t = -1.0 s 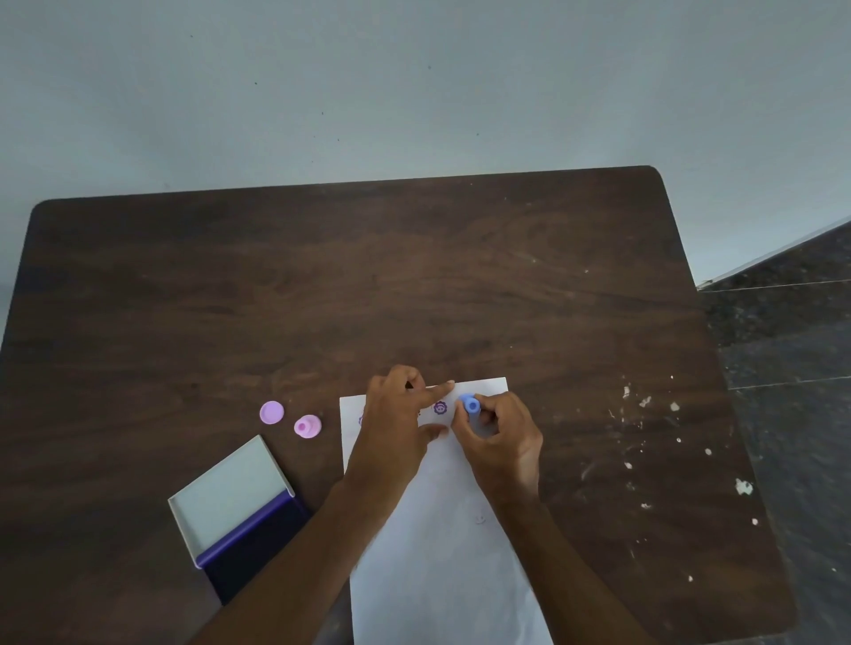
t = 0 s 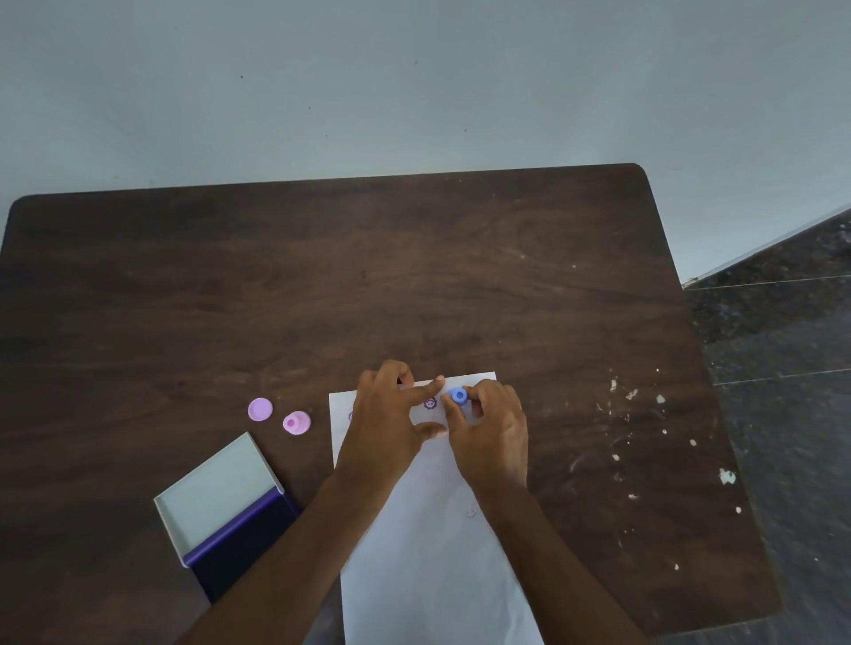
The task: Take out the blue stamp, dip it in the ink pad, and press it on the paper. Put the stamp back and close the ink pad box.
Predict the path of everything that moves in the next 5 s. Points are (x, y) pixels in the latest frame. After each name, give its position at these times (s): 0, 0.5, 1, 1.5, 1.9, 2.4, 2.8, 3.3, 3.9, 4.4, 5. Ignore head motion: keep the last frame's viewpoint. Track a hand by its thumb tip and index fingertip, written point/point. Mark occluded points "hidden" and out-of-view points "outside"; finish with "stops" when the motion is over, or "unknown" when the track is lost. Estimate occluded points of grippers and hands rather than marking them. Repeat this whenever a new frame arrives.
small blue stamp: (459, 395) (458, 395) (458, 395) (459, 395) (516, 379) (437, 392) (342, 401) (311, 405) (284, 413) (265, 422) (238, 430)
round lilac stamp cap: (259, 410) (259, 410) (259, 410) (259, 410) (259, 410) (259, 410) (259, 410) (258, 413) (237, 416) (249, 422) (234, 424)
left hand: (446, 426)/(428, 392) (447, 422)/(428, 389) (445, 421)/(428, 390) (447, 421)/(427, 389) (444, 421)/(436, 370) (384, 446)/(379, 413) (243, 425)/(236, 408) (268, 414)/(257, 395) (259, 411)/(253, 395) (232, 424)/(240, 391) (232, 437)/(213, 387)
right hand: (445, 396)/(464, 393) (445, 396)/(464, 393) (444, 394)/(462, 388) (442, 394)/(464, 386) (523, 371)/(502, 379) (437, 383)/(416, 390) (346, 391)/(325, 403) (318, 394)/(292, 407) (293, 407)/(274, 408) (282, 413)/(268, 412) (256, 420)/(240, 418)

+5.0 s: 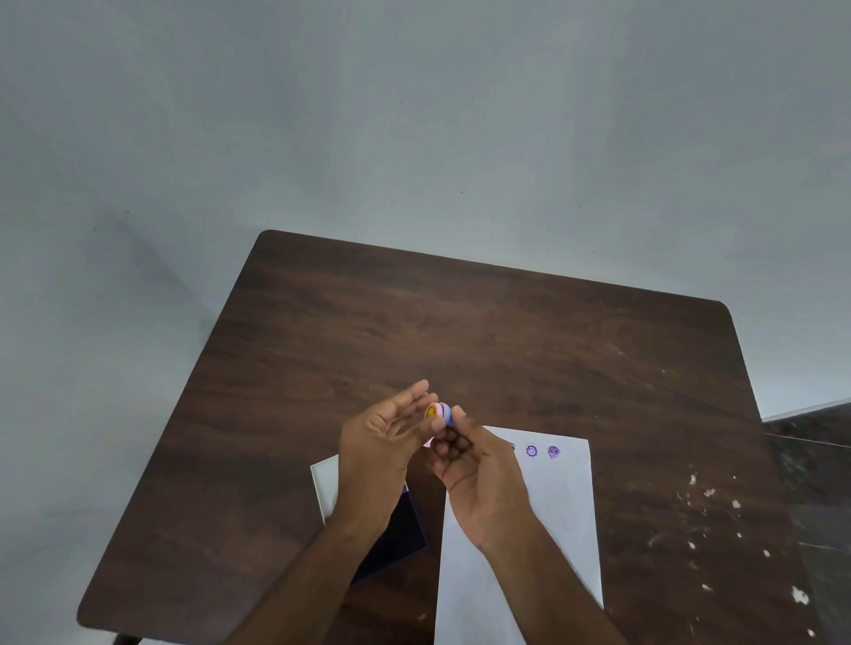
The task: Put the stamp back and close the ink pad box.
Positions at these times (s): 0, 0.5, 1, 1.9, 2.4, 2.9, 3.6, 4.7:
small blue stamp: (445, 415) (446, 422) (435, 422) (400, 403) (402, 411) stops
purple ink pad box with white lid: (376, 508) (376, 508) (376, 508) (376, 508) (376, 508) (376, 508) (350, 486) (351, 482)
left hand: (442, 418)/(425, 384) (449, 431)/(430, 385) (436, 433)/(422, 379) (348, 430)/(347, 413) (328, 455)/(333, 446) (323, 463)/(328, 451) (313, 439)/(319, 432) (335, 524)/(333, 467)
right hand: (454, 412)/(434, 410) (452, 419)/(434, 420) (440, 421)/(422, 419) (390, 400)/(404, 409) (400, 407)/(406, 403) (363, 439)/(361, 435) (355, 431)/(343, 425) (367, 512)/(361, 449)

